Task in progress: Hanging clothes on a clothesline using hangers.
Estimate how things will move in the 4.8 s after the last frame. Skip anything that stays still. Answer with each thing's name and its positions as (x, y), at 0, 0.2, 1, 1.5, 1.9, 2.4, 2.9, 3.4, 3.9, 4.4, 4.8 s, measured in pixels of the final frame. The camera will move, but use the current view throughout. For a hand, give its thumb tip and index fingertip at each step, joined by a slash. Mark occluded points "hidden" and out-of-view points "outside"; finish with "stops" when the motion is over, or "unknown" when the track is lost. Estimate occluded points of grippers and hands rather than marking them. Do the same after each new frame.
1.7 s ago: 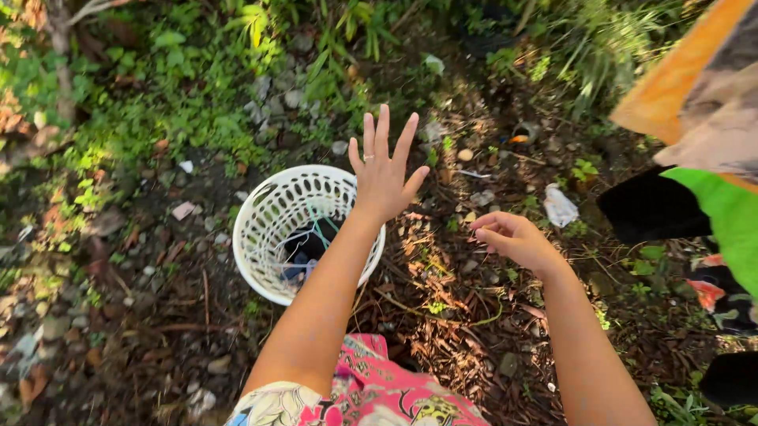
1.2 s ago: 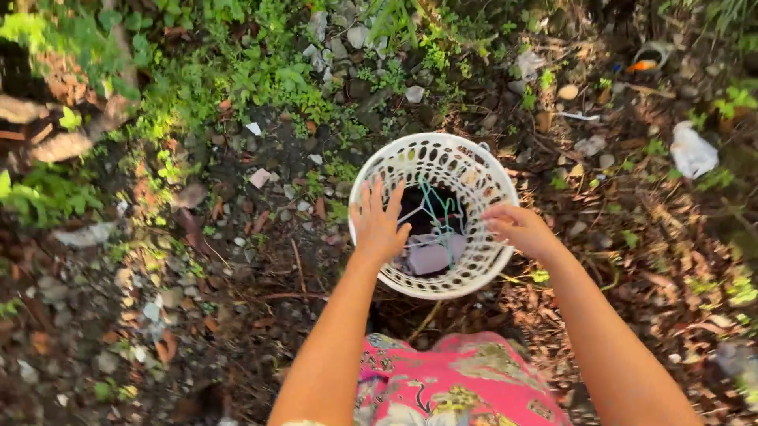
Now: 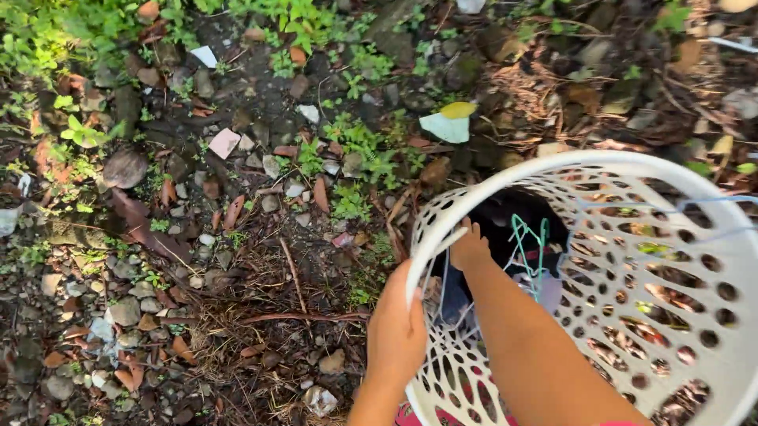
plain black top: (503, 225) (498, 225) (510, 229) (509, 246) (562, 333) outside hidden hidden hidden hidden hidden
light blue wire hanger: hidden hidden hidden (529, 272) (619, 397) hidden hidden outside outside hidden hidden
left hand: (414, 290)/(407, 258) (415, 291)/(406, 257) (408, 291)/(402, 256) (424, 312)/(397, 271) outside unknown
right hand: (457, 247)/(450, 212) (463, 256)/(459, 224) (470, 245)/(469, 227) (550, 276)/(561, 258) (618, 390)/(592, 354) outside unknown

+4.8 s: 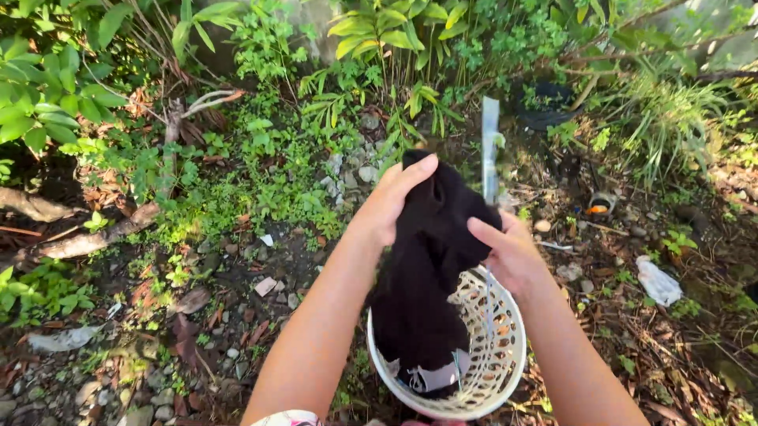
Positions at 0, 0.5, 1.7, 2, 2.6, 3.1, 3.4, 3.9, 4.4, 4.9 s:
plain black top: (429, 260) (428, 318) (439, 343) (444, 314) (411, 313) (417, 318) (420, 317) (415, 340) (420, 302) (354, 274)
light blue wire hanger: (490, 195) (475, 219) (467, 265) (513, 248) (501, 254) (439, 300) (437, 311) (426, 324) (434, 254) (324, 141)
left hand: (428, 160)/(440, 169) (364, 295)/(370, 297) (419, 273)/(433, 271) (431, 251)/(443, 255) (380, 258)/(401, 260) (371, 257)/(389, 258) (389, 259)/(395, 265) (378, 261)/(363, 260) (402, 271)/(375, 274) (276, 187)/(260, 207)
right hand: (473, 222)/(466, 211) (477, 278)/(480, 261) (501, 330)/(493, 315) (554, 292)/(544, 274) (524, 293)/(520, 277) (477, 319)/(466, 310) (475, 327)/(467, 321) (460, 348)/(447, 339) (449, 252)/(445, 246) (426, 168)/(417, 166)

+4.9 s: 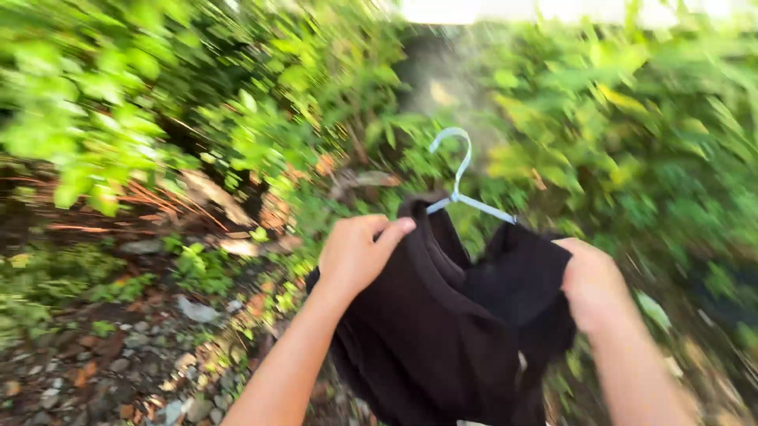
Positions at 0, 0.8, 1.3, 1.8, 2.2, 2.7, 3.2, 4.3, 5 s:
plain black top: (444, 325) (288, 253) (17, 251) outside outside outside outside hidden hidden
light blue wire hanger: (457, 204) (254, 104) outside outside hidden outside outside hidden hidden
left hand: (411, 224)/(392, 237) (177, 128)/(140, 162) outside unknown
right hand: (546, 257)/(537, 253) (398, 162)/(381, 132) (226, 83)/(227, 87) (53, 48)/(24, 70) outside outside outside outside/(450, 410) outside

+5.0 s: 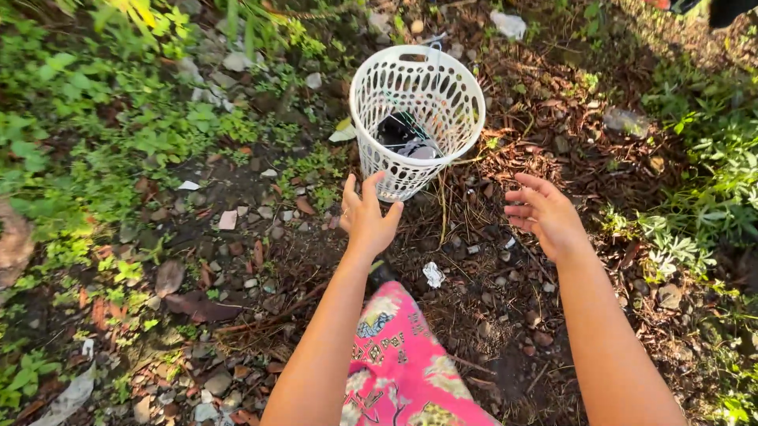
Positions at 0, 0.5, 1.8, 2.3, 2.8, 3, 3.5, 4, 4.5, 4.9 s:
black T-shirt with white lettering: (397, 133) (397, 133) (415, 163) (442, 92) (465, 78) (430, 129) (400, 143) (402, 115) (397, 59) (390, 96)
left hand: (399, 205)/(378, 173) (394, 144)/(380, 128) (372, 140)/(363, 138) (421, 133)/(389, 113) (412, 102)/(423, 113) (410, 128)/(407, 133) (369, 140)/(364, 141) (392, 119)/(372, 106) (323, 47)/(324, 47) (383, 88)/(375, 82)
right hand: (527, 189)/(518, 178) (458, 115)/(450, 114) (429, 168)/(420, 157) (480, 76)/(462, 78) (502, 76)/(470, 84) (453, 133)/(433, 128) (447, 140)/(441, 136) (414, 85)/(403, 81) (424, 2)/outside (396, 83)/(385, 81)

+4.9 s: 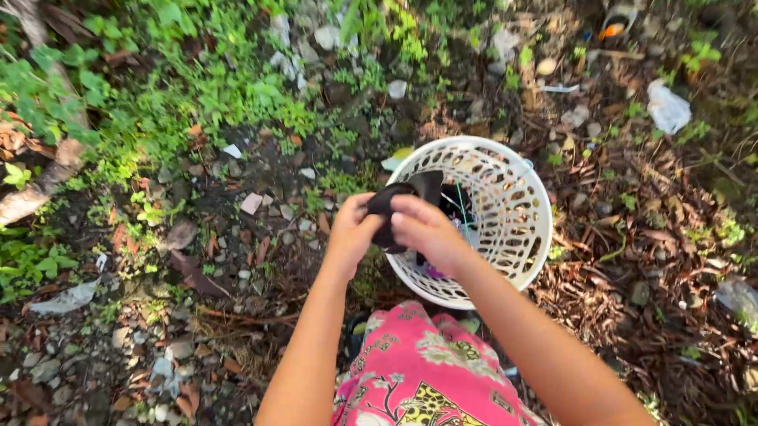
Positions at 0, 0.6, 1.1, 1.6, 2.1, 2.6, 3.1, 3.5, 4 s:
black T-shirt with white lettering: (400, 211) (349, 226) (360, 223) (396, 214) (401, 227) (402, 205) (391, 180) (429, 194) (447, 204)
teal wire hanger: (462, 211) (462, 211) (455, 192) (471, 197) (464, 229) (575, 157) (474, 115) (493, 135) (490, 151)
left hand: (381, 215)/(379, 196) (302, 251)/(291, 241) (319, 245)/(309, 233) (399, 184)/(389, 165) (412, 163)/(410, 166) (415, 161)/(416, 111) (372, 85)/(380, 29) (352, 85)/(345, 67) (378, 113)/(381, 105)
right hand: (398, 218)/(389, 205) (429, 207)/(452, 191) (474, 164)/(469, 165) (616, 253)/(625, 234) (452, 240)/(463, 201) (624, 187)/(626, 181) (508, 158)/(511, 157) (571, 151)/(565, 145) (564, 173)/(553, 168)

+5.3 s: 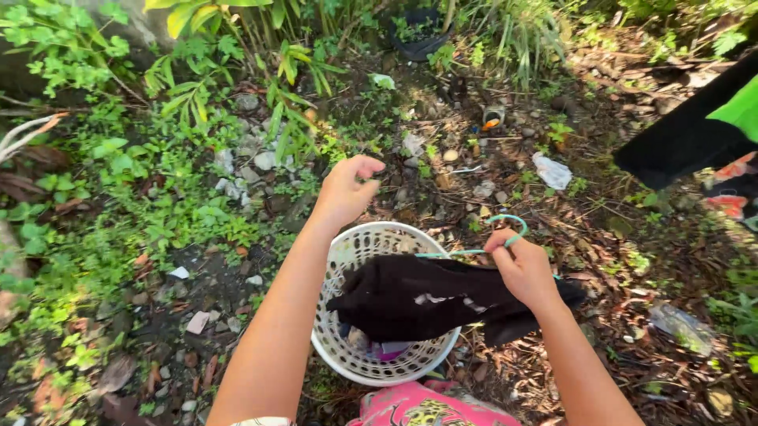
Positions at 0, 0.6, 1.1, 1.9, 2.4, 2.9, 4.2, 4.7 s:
black T-shirt with white lettering: (438, 298) (638, 133) outside outside outside outside outside outside
teal wire hanger: (468, 252) outside hidden outside outside outside outside hidden
bunch of shirts on hangers (peach patterned, yellow, blue, green): (737, 106) (737, 106) (737, 106) (737, 106) outside outside outside hidden
left hand: (375, 184)/(378, 168) outside unknown
right hand: (498, 246)/(492, 247) outside unknown

